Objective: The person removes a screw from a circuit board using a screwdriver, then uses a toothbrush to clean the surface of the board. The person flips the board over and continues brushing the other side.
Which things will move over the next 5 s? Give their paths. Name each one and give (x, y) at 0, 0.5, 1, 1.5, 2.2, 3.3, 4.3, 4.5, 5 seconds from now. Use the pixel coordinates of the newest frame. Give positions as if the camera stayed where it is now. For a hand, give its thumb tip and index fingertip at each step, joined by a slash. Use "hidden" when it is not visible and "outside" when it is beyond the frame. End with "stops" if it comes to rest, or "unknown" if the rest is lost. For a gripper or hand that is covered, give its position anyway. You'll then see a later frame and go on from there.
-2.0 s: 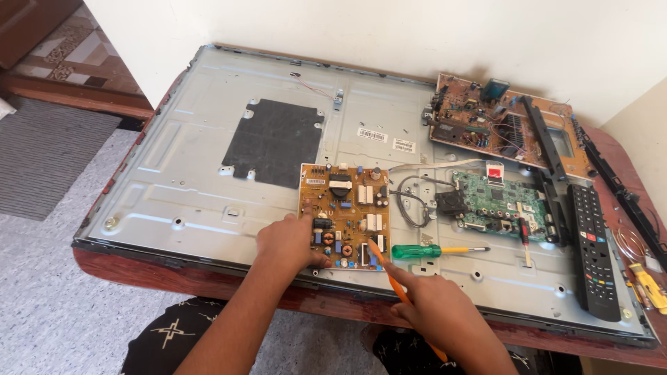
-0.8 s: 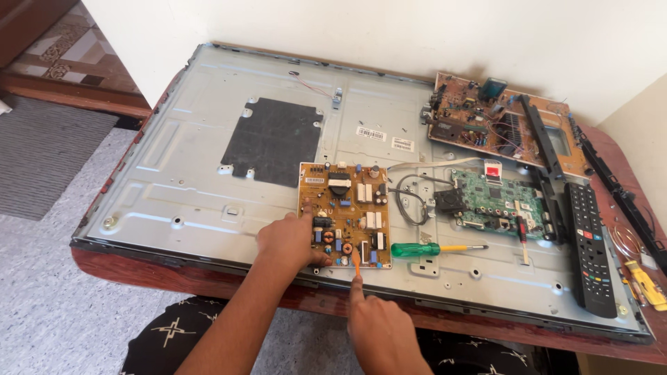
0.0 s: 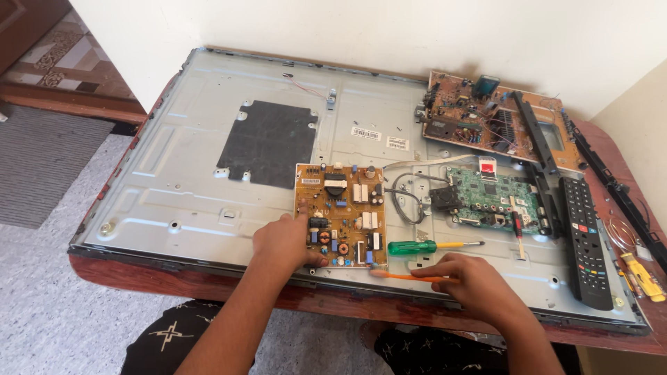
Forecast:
orange toothbrush: (422, 278) (435, 267) (415, 247) (388, 264) (407, 289) (382, 247) (386, 239) (400, 261) (404, 254)
right hand: (427, 288)/(407, 267) (447, 279)/(432, 257) (421, 265)/(419, 246) (385, 283)/(395, 249) (405, 304)/(399, 267) (416, 259)/(384, 243) (401, 255)/(387, 232) (409, 269)/(396, 251) (415, 265)/(402, 245)

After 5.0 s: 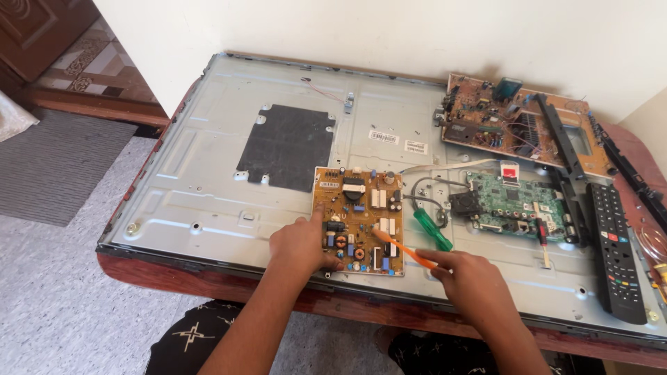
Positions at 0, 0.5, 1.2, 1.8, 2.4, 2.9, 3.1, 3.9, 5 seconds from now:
orange toothbrush: (420, 259) (420, 252) (388, 233) (390, 220) (431, 228) (411, 250) (414, 276) (410, 212) (399, 233)
left hand: (342, 273)/(317, 204) (337, 274)/(319, 208) (339, 272)/(335, 204) (339, 269)/(333, 200) (339, 269)/(334, 202) (341, 269)/(333, 201) (339, 270)/(334, 202) (337, 268)/(334, 202) (340, 265)/(336, 197)
right hand: (432, 271)/(418, 250) (431, 265)/(421, 244) (414, 245)/(396, 230) (413, 228)/(396, 217) (442, 237)/(432, 223) (412, 273)/(417, 237) (416, 290)/(419, 254) (408, 241)/(414, 210) (400, 253)/(403, 218)

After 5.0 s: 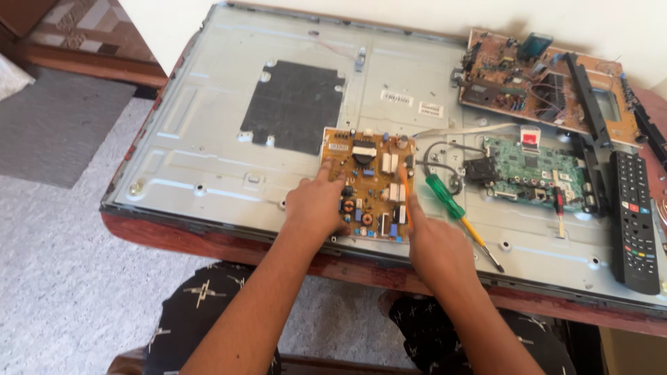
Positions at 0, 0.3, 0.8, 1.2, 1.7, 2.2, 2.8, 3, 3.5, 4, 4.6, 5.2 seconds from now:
orange toothbrush: (409, 208) (410, 210) (413, 213) (412, 210) (417, 193) (420, 177) (437, 181) (405, 174) (405, 163) (397, 163) (395, 160) (433, 170)
left hand: (346, 240)/(344, 169) (347, 238)/(344, 171) (346, 238)/(342, 173) (345, 239)/(343, 172) (345, 240)/(337, 166) (339, 217)/(348, 172) (343, 219)/(352, 171) (341, 216)/(353, 170) stops
right hand: (409, 229)/(414, 193) (411, 234)/(416, 199) (415, 235)/(417, 198) (412, 229)/(416, 194) (426, 213)/(415, 180) (432, 188)/(421, 169) (441, 185)/(431, 171) (421, 180)/(410, 167) (412, 173)/(403, 157) (416, 183)/(401, 163) (408, 176)/(396, 159) (449, 179)/(433, 165)

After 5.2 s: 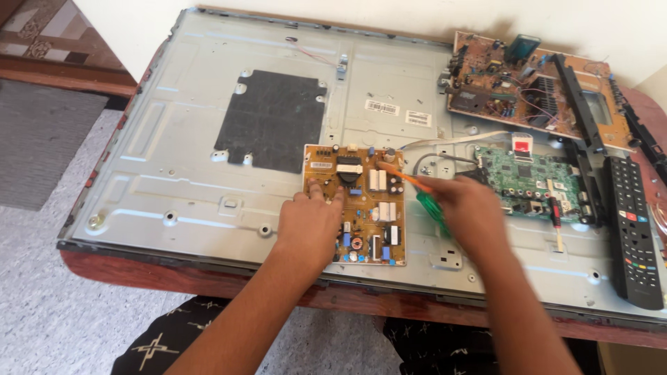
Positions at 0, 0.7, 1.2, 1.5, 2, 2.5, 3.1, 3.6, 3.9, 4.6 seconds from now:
orange toothbrush: (419, 184) (416, 184) (435, 196) (405, 190) (429, 190) (439, 178) (455, 179) (411, 187) (446, 183) (483, 176)
brown and green power supply board: (354, 204) (355, 204) (354, 205) (353, 206) (354, 207) (352, 207) (357, 210) (346, 207) (364, 182) (368, 162)
left hand: (322, 237)/(336, 186) (323, 234)/(336, 187) (325, 231)/(335, 188) (324, 236)/(334, 191) (326, 232)/(335, 191) (327, 238)/(331, 195) (329, 251)/(330, 204) (312, 215)/(291, 215) (308, 184)/(299, 187) (310, 149)/(306, 138)
right hand: (436, 194)/(419, 180) (431, 192)/(417, 177) (449, 199)/(431, 184) (424, 198)/(408, 183) (438, 195)/(429, 183) (448, 191)/(436, 170) (440, 187)/(446, 173) (398, 201)/(402, 184) (424, 186)/(437, 161) (446, 184)/(434, 157)

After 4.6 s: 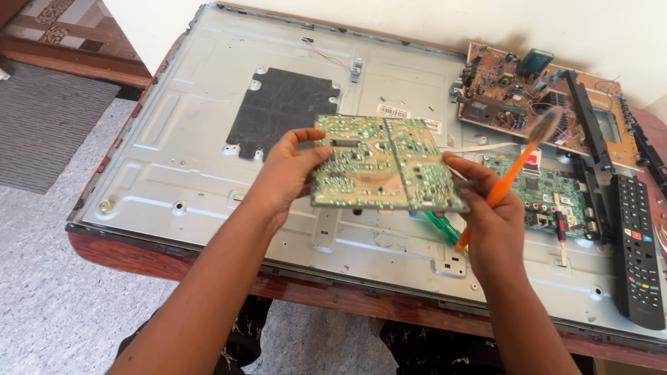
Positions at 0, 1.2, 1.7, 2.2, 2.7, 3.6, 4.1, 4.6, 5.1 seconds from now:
orange toothbrush: (501, 186) (492, 236) (525, 254) (558, 226) (499, 197) (496, 222) stops
brown and green power supply board: (386, 165) (384, 207) (399, 216) (390, 223) (395, 227) stops
green-handled screwdriver: (450, 232) (450, 232) (554, 289) (579, 255) (508, 218) (485, 203) stops
small red and black brush: (561, 228) (561, 228) (561, 228) (561, 228) (561, 228) (561, 228) (563, 229) (567, 219) (453, 189)
left hand: (328, 147)/(324, 137) (343, 196)/(337, 171) (359, 208)/(354, 184) (353, 214)/(350, 187) (373, 257)/(356, 203) (357, 273)/(356, 195) (357, 275)/(355, 195) (355, 273)/(355, 195) (356, 261)/(386, 212)
right hand: (462, 192)/(453, 164) (482, 268)/(484, 228) (532, 292)/(520, 258) (525, 253)/(550, 239) (471, 214)/(496, 214) (493, 229)/(500, 214) (551, 250)/(575, 240) (558, 235)/(570, 221) (426, 201)/(425, 192)

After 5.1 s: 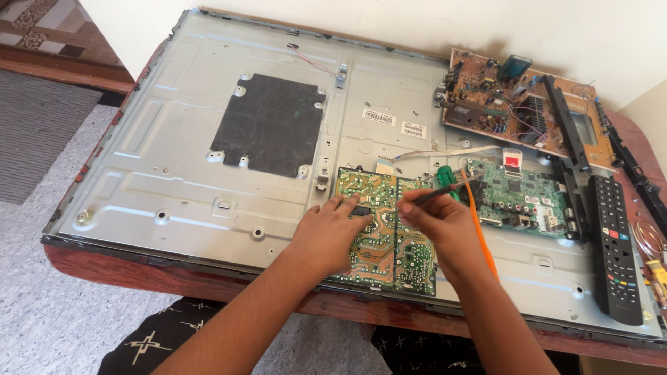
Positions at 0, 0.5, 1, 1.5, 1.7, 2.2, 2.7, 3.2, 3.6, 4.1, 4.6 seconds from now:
small red and black brush: (432, 195) (425, 200) (413, 199) (450, 219) (421, 233) (408, 252) (405, 240) (414, 251) (411, 241) (418, 243) (472, 224)
left hand: (341, 267)/(369, 218) (350, 283)/(361, 206) (348, 283)/(356, 202) (361, 287)/(365, 206) (360, 288)/(366, 207) (359, 284)/(363, 211) (362, 288)/(365, 209) (360, 290)/(365, 211) stops
right hand: (408, 207)/(407, 198) (403, 210)/(400, 204) (402, 216)/(408, 202) (433, 238)/(435, 221) (407, 258)/(410, 246) (397, 257)/(403, 247) (399, 254)/(407, 245) (400, 260)/(407, 255) (405, 256)/(408, 250) (403, 254)/(410, 247) (439, 237)/(442, 225)

